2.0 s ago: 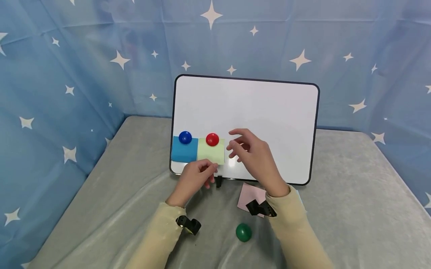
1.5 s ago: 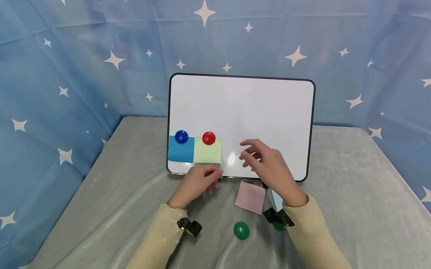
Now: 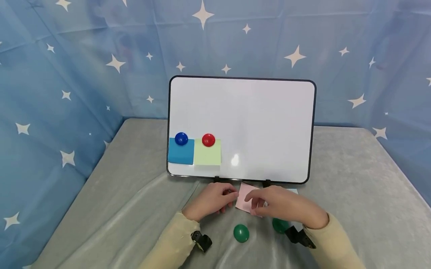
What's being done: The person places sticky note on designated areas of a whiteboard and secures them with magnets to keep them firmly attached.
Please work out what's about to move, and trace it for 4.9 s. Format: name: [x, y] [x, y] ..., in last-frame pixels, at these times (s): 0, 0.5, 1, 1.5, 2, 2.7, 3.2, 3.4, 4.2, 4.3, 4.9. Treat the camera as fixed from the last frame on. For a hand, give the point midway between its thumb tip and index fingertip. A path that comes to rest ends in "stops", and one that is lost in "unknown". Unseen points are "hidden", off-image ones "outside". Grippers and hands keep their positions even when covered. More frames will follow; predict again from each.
pink sticky note: [249, 198] [251, 196] [252, 196] [254, 197] [255, 190] [249, 174] [244, 166] [246, 165] [245, 150] [246, 149] [243, 150]
round green magnet: [241, 233] [241, 233] [241, 233] [241, 233] [243, 235] [243, 235] [243, 221] [241, 217] [236, 208] [236, 206] [229, 202]
left hand: [243, 198] [246, 200] [244, 203] [244, 202] [246, 195] [241, 183] [237, 179] [239, 177] [239, 162] stops
right hand: [254, 209] [251, 220] [249, 227] [246, 233] [248, 234] [247, 236] [248, 223] [248, 219] [244, 210] [243, 208] [236, 202]

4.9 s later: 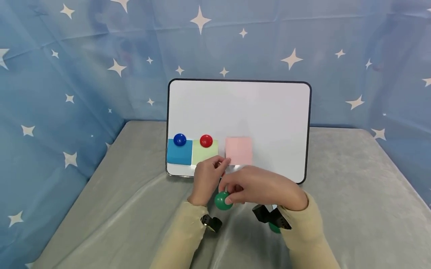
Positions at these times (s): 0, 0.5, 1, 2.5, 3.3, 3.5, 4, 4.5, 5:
round green magnet: [224, 201] [229, 183] [234, 154] [237, 140] stops
right hand: [231, 201] [237, 183] [242, 153] [245, 142] stops

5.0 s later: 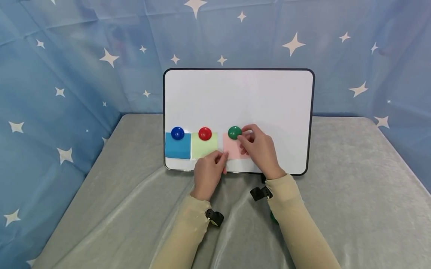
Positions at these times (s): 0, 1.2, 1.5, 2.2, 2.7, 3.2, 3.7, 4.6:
left hand: [233, 158] [227, 154] [228, 154] [245, 169] [252, 187] [265, 193] [273, 195] [275, 194]
right hand: [244, 135] [249, 134] [250, 132] [260, 130] [272, 135] [285, 153] [284, 171] [283, 184]

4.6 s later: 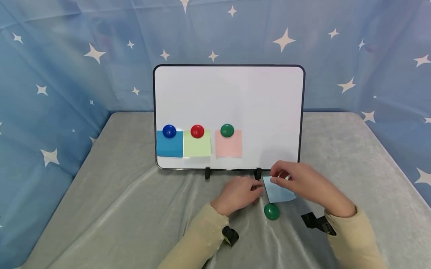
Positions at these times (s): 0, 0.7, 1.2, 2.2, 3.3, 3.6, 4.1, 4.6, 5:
light blue sticky note: [279, 190] [279, 190] [279, 190] [290, 189] [292, 187] [293, 187] [301, 185] [296, 177] [288, 171]
round green magnet: [271, 211] [271, 211] [271, 211] [274, 216] [271, 214] [271, 214] [273, 210] [272, 204] [271, 198]
left hand: [269, 190] [267, 189] [269, 187] [274, 189] [274, 194] [275, 193] [276, 188] [270, 176] [262, 167]
right hand: [276, 180] [274, 204] [273, 206] [279, 214] [276, 214] [276, 214] [280, 209] [282, 204] [280, 199]

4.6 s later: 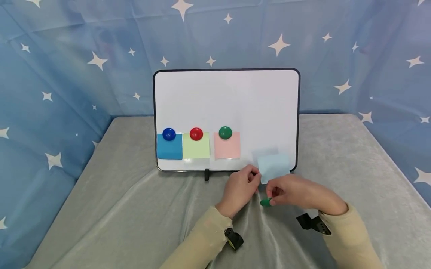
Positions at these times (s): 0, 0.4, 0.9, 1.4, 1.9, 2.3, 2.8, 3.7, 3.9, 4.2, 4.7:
light blue sticky note: [273, 168] [266, 161] [265, 147] [263, 146] [259, 144] stops
round green magnet: [267, 203] [266, 196] [267, 191] [266, 178] [264, 155] [262, 139] [256, 133] stops
left hand: [266, 176] [258, 167] [256, 154] [254, 151] [253, 150] stops
right hand: [277, 203] [275, 197] [276, 193] [276, 181] [275, 158] [272, 141] [267, 134] [268, 133] stops

